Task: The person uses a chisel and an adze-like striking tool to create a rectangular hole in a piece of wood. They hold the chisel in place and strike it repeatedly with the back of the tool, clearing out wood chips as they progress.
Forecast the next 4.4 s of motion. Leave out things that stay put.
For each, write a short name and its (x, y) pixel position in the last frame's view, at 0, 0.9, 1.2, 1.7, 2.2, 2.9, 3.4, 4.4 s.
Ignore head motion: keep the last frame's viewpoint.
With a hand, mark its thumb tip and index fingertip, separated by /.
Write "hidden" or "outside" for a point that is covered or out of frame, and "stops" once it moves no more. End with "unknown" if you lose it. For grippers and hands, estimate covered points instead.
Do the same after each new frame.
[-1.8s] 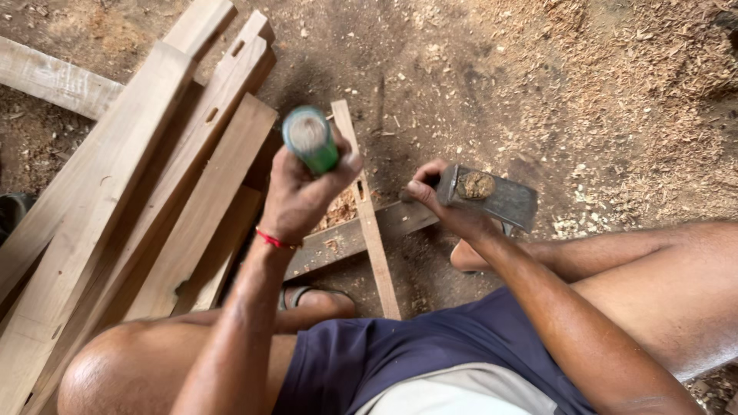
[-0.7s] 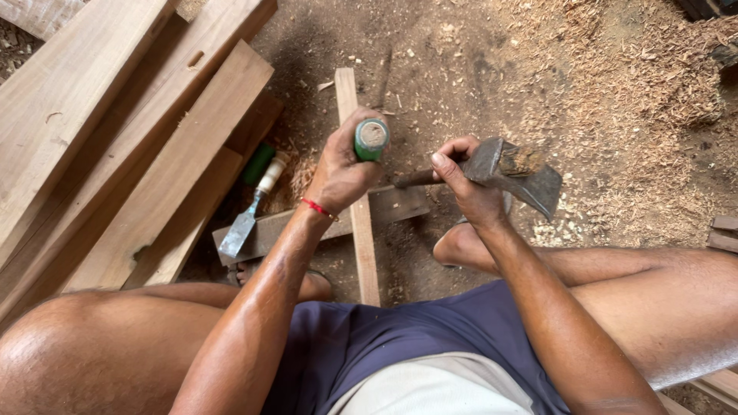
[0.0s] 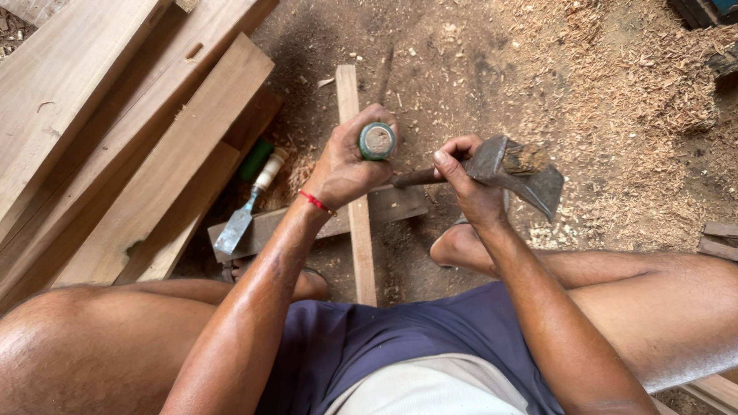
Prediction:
green-handled chisel: (376, 143) (367, 138) (388, 157) (374, 162) (361, 172) (371, 178) (364, 181) (364, 160)
adze with wooden handle: (500, 169) (499, 173) (498, 174) (496, 181) (439, 163) (549, 120) (600, 146) (496, 222)
left hand: (388, 167)/(394, 145) (384, 156)/(389, 136) (393, 176)/(404, 158) (385, 184)/(391, 164) (395, 189)/(405, 157) (397, 197)/(390, 179) (389, 199)/(380, 181) (389, 174)/(381, 161)
right hand: (437, 157)/(443, 155) (436, 160)/(442, 161) (436, 160)/(441, 159) (425, 169)/(427, 169) (446, 176)/(459, 180) (472, 156)/(468, 145) (481, 162)/(486, 153) (427, 225)/(433, 201)

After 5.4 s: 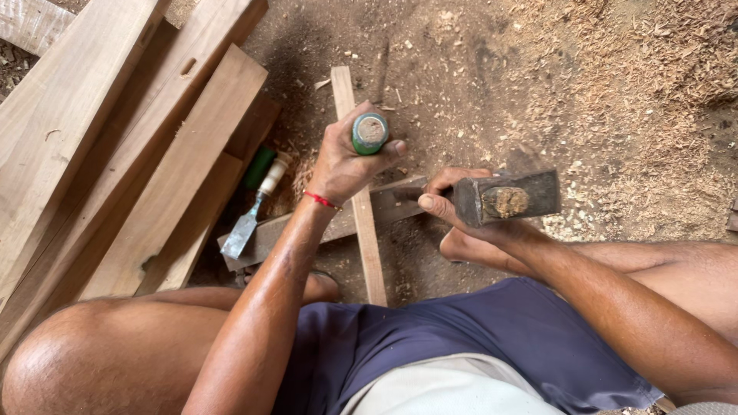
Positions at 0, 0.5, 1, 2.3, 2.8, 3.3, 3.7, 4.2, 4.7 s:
green-handled chisel: (368, 137) (376, 140) (364, 147) (378, 175) (378, 170) (369, 169) (365, 164) (387, 143) (374, 137)
adze with wooden handle: (491, 198) (489, 195) (487, 191) (585, 179) (643, 157) (520, 174) (490, 188) (491, 191) (497, 183)
left hand: (407, 147)/(390, 136) (410, 152)/(398, 134) (396, 152)/(383, 143) (404, 182)/(393, 167) (403, 183)/(390, 168) (392, 190)/(391, 147) (391, 175)/(379, 165) (415, 172)/(409, 151) (410, 138)/(391, 135)
right hand: (418, 205)/(435, 207) (416, 204)/(434, 204) (414, 204)/(427, 203) (488, 191)/(489, 158) (481, 188)/(473, 172) (460, 204)/(458, 165) (445, 188)/(451, 177) (419, 206)/(434, 204) (427, 189)/(435, 189)

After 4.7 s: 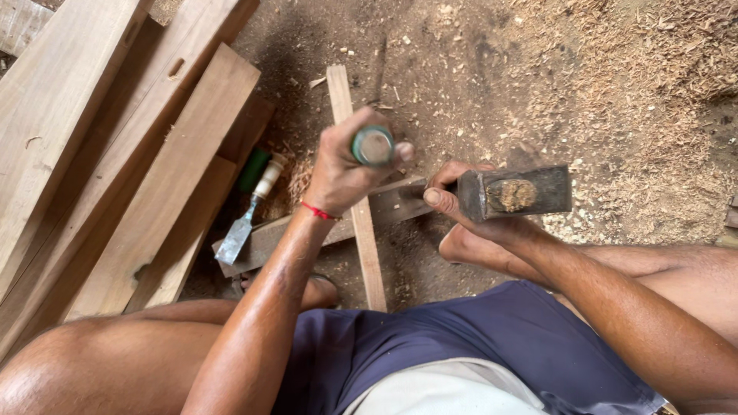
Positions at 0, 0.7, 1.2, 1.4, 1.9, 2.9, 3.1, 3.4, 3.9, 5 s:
green-handled chisel: (371, 148) (368, 141) (369, 140) (371, 143) (369, 160) (370, 177) (373, 173) (370, 181) (368, 184) (359, 169)
adze with wooden handle: (498, 194) (505, 187) (505, 188) (504, 188) (498, 187) (452, 154) (468, 150) (452, 156) (441, 159) (446, 203)
left hand: (409, 149)/(389, 145) (405, 149)/(384, 146) (405, 149)/(387, 146) (406, 150)/(388, 146) (402, 169)/(387, 159) (405, 191)/(393, 146) (405, 191)/(400, 146) (406, 191)/(399, 146) (403, 197)/(399, 154) (368, 193)/(373, 162)
right hand: (427, 200)/(434, 199) (431, 193)/(438, 196) (430, 195)/(438, 197) (430, 195)/(438, 196) (425, 196)/(435, 196) (435, 180)/(433, 167) (449, 182)/(447, 169) (448, 181)/(445, 168) (444, 184)/(439, 172) (422, 205)/(435, 185)

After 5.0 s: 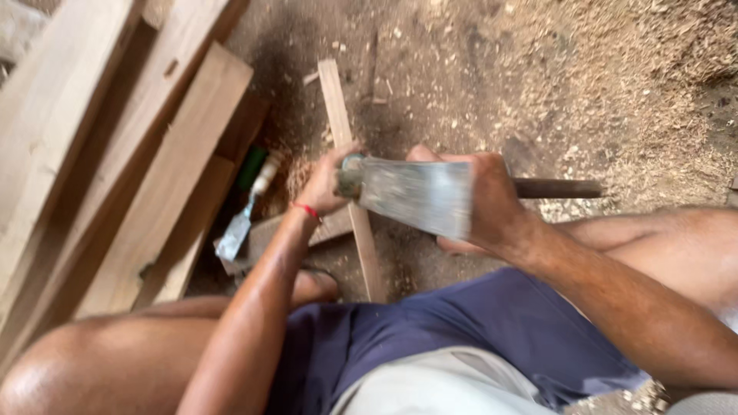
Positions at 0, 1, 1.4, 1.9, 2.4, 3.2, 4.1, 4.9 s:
green-handled chisel: (352, 165) (379, 128) (394, 129) (397, 132) (398, 135) (402, 156) (393, 152) (411, 155)
adze with wooden handle: (436, 193) (498, 189) (497, 184) (499, 164) (499, 163) (493, 124) (533, 93) (528, 101)
left hand: (362, 188)/(366, 157) (412, 143)/(398, 124) (419, 147)/(412, 119) (419, 151)/(412, 124) (419, 155)/(413, 126) (413, 174)/(423, 136) (425, 164)/(416, 143) (425, 172)/(422, 148)
right hand: (412, 195)/(424, 174) (445, 164)/(491, 160) (440, 167)/(486, 165) (421, 175)/(440, 192) (427, 176)/(443, 183) (457, 152)/(457, 132) (469, 143)/(473, 147) (467, 151)/(475, 167)

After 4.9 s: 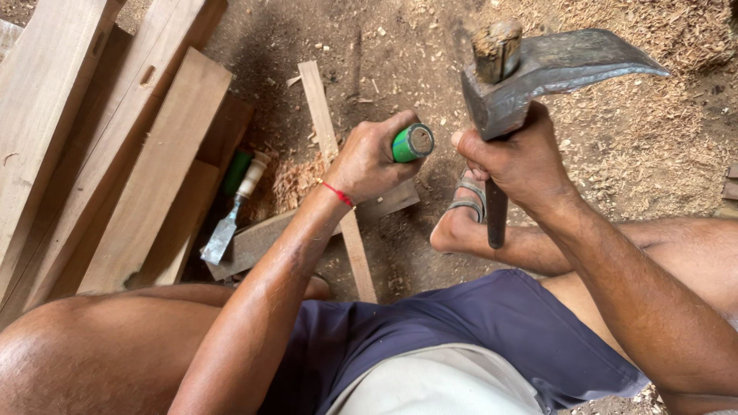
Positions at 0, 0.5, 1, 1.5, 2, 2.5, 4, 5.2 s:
green-handled chisel: (407, 145) (395, 149) (377, 158) (374, 156) (367, 177) (355, 154) (276, 181) (276, 182)
adze with wooden handle: (519, 88) (472, 105) (526, 99) (469, 102) (419, 137) (447, 155) (453, 149) (456, 153)
left hand: (421, 161)/(417, 138) (409, 167)/(413, 146) (393, 178)/(391, 158) (390, 177)/(394, 157) (387, 181)/(388, 147) (377, 165)/(371, 144) (283, 176)/(259, 171) (275, 176)/(253, 171)
right hand: (462, 138)/(470, 154) (442, 147)/(444, 123) (432, 155)/(434, 125) (411, 162)/(408, 153) (407, 150)/(400, 140) (394, 181)/(399, 164) (397, 185)/(405, 183) (396, 187)/(407, 186)

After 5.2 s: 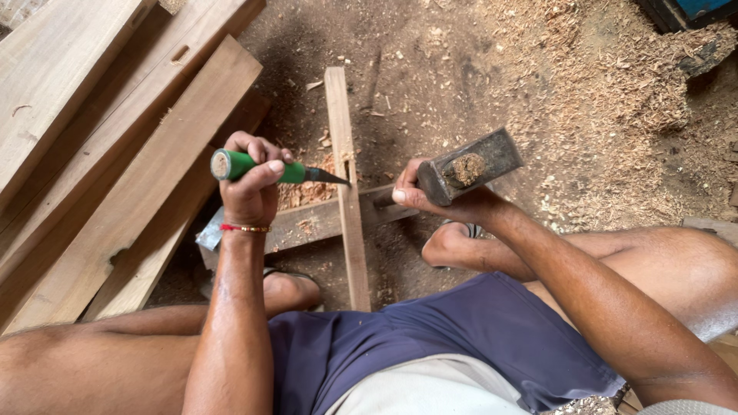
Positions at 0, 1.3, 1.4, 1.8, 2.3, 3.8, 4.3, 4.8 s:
green-handled chisel: (277, 171) (278, 180) (279, 172) (289, 182) (296, 180) hidden (324, 182) hidden
adze with wooden handle: (459, 173) (305, 144) (287, 128) (330, 152) (318, 145) (374, 176) (372, 163) (385, 173)
left hand: (277, 165)/(255, 155) (313, 170)/(297, 152) (314, 168)/(303, 160) (326, 176)/(307, 149) (330, 175)/(307, 148) (357, 177)/(344, 151) (362, 177)/(353, 152) (361, 179)/(353, 159)
right hand: (397, 196)/(406, 197) (328, 140)/(320, 129) (312, 134)/(313, 109) (354, 155)/(349, 133) (356, 149)/(342, 129) (381, 169)/(394, 205) (375, 177)/(368, 172) (387, 178)/(385, 177)

